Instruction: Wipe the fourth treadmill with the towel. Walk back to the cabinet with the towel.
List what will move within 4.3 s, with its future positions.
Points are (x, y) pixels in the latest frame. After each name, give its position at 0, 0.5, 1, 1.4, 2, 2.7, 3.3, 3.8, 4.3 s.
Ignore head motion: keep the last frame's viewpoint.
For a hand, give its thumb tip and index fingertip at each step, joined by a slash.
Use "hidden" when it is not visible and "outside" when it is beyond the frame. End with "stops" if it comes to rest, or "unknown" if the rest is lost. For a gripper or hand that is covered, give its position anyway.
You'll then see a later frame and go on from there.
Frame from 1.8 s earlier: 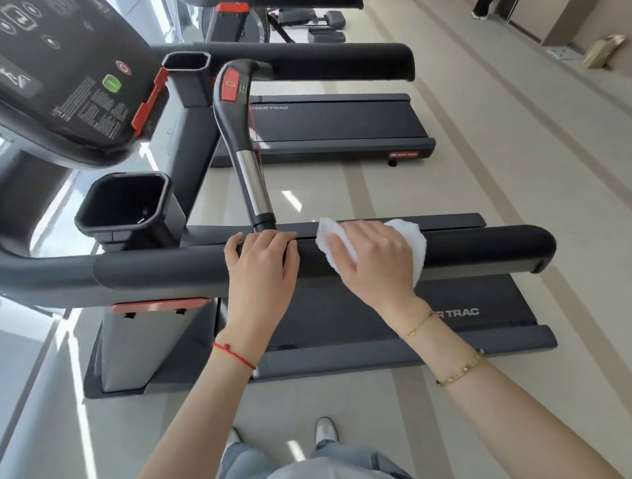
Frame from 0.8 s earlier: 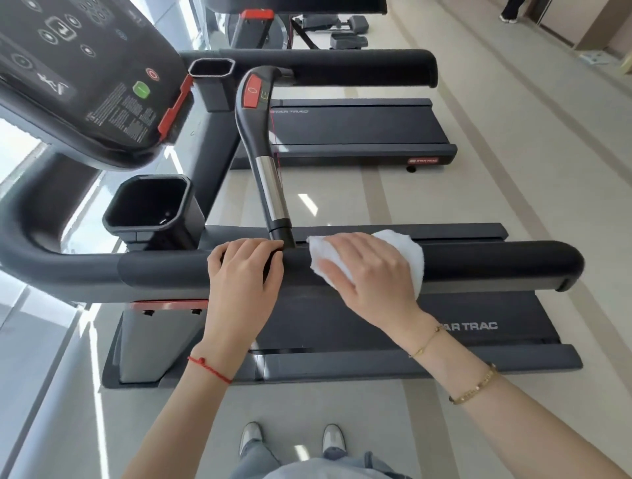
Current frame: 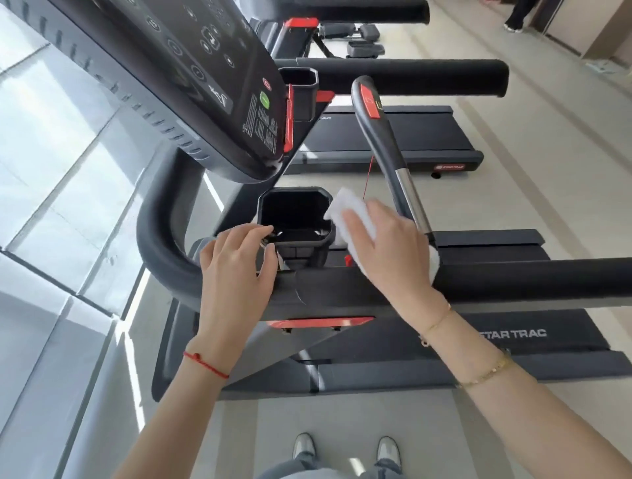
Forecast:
white towel: (370, 232) (339, 221) (324, 208) (352, 251) (406, 280) outside outside outside outside
left hand: (266, 246)/(269, 230) (272, 233)/(269, 213) (274, 234)/(273, 216) (282, 251)/(286, 232) (334, 273)/(343, 255) (551, 276)/(549, 262) outside outside outside
right hand: (354, 209)/(367, 226) (320, 204)/(332, 194) (323, 214)/(310, 192) (334, 258)/(319, 239) (354, 282)/(360, 262) (620, 267)/(610, 262) outside outside outside

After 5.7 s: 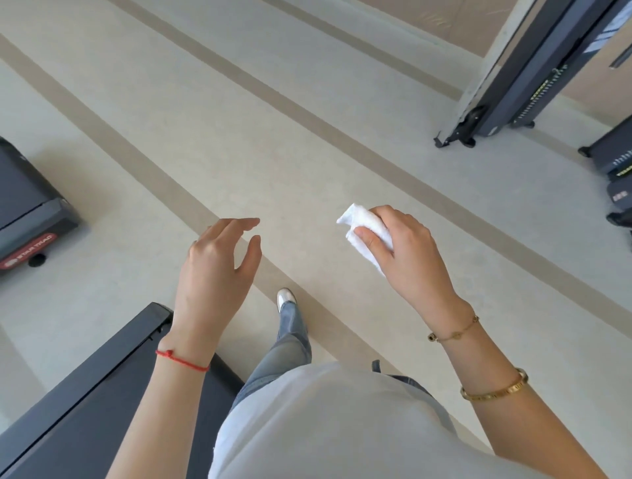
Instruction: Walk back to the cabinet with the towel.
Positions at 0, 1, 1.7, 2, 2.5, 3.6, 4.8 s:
white towel: (368, 235) (234, 6) outside outside outside outside outside
left hand: (252, 239)/(255, 223) (160, 6)/(162, 1) outside outside outside outside outside
right hand: (363, 227)/(369, 229) outside/(236, 7) outside outside outside outside outside

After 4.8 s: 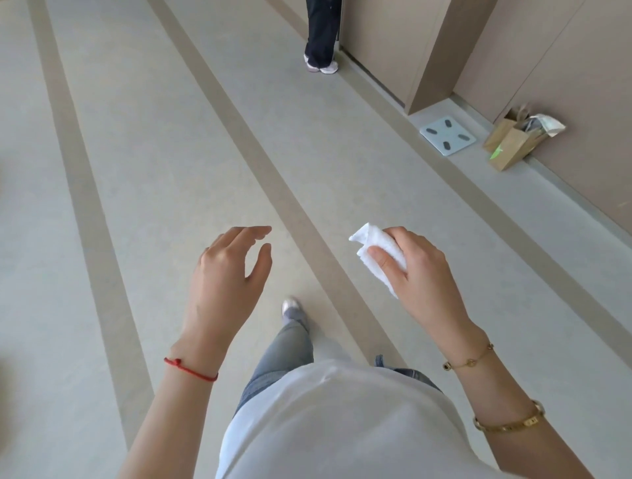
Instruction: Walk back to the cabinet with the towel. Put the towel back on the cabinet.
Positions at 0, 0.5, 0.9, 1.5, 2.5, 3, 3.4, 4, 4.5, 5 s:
white towel: (381, 255) (329, 84) (329, 28) outside outside outside outside outside outside outside
left hand: (263, 247)/(268, 232) (245, 64)/(250, 60) (263, 6)/(268, 3) outside outside outside outside outside outside outside
right hand: (374, 248)/(380, 249) (323, 75)/(330, 85) (325, 20)/(331, 30) outside outside outside outside outside outside outside

